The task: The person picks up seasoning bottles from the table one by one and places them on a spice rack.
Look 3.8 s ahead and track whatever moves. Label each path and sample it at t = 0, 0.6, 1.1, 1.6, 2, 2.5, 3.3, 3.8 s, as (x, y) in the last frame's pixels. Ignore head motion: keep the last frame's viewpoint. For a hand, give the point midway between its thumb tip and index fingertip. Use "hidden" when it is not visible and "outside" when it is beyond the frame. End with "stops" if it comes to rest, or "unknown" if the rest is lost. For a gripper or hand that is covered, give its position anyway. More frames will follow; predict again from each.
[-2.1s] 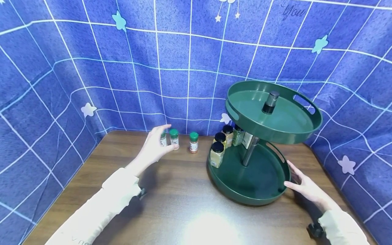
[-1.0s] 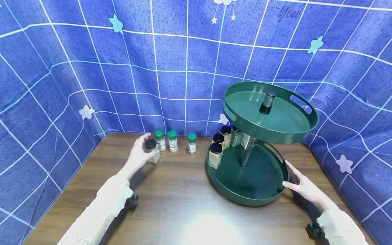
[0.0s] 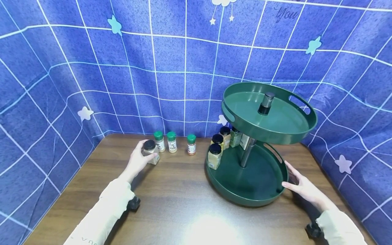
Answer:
black-lidded glass jar of pale seasoning: (151, 152) (151, 152) (154, 153) (158, 154) (162, 154) (168, 154) (181, 153) (192, 152)
left hand: (149, 147) (149, 147) (152, 148) (157, 149) (162, 149) (167, 148) (180, 147) (191, 146)

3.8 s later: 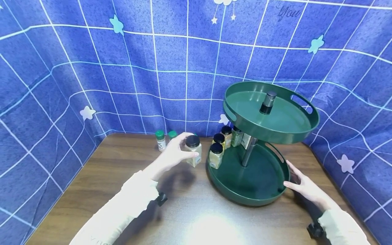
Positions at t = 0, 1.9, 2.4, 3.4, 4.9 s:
black-lidded glass jar of pale seasoning: (194, 151) (220, 160) (222, 163) (220, 166) (220, 167)
left hand: (193, 146) (220, 155) (221, 159) (219, 164) (212, 163)

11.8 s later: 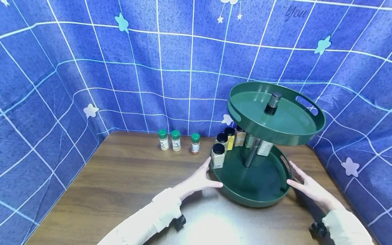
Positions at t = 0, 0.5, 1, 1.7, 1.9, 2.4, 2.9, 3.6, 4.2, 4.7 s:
left hand: (212, 169) (211, 165) (211, 161) (211, 157) (211, 156) (211, 155) (211, 153) (207, 135) (198, 130) (193, 135)

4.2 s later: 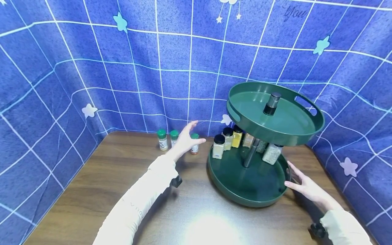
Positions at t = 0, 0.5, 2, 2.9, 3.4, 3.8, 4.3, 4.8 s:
small green-capped bottle of reddish spice: (194, 144) (194, 144) (195, 143) (194, 143) (197, 142) (202, 142) (209, 144) (215, 146)
left hand: (197, 130) (192, 135) (192, 137) (193, 136) (196, 134) (200, 133) (208, 135) (214, 138)

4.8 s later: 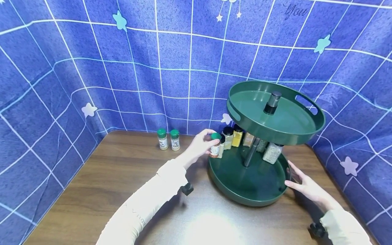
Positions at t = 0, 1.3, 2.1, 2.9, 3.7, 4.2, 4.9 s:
small green-capped bottle of reddish spice: (215, 145) (214, 154) stops
left hand: (214, 137) (213, 147) (212, 146) (201, 137) (181, 130) (167, 127) (160, 127)

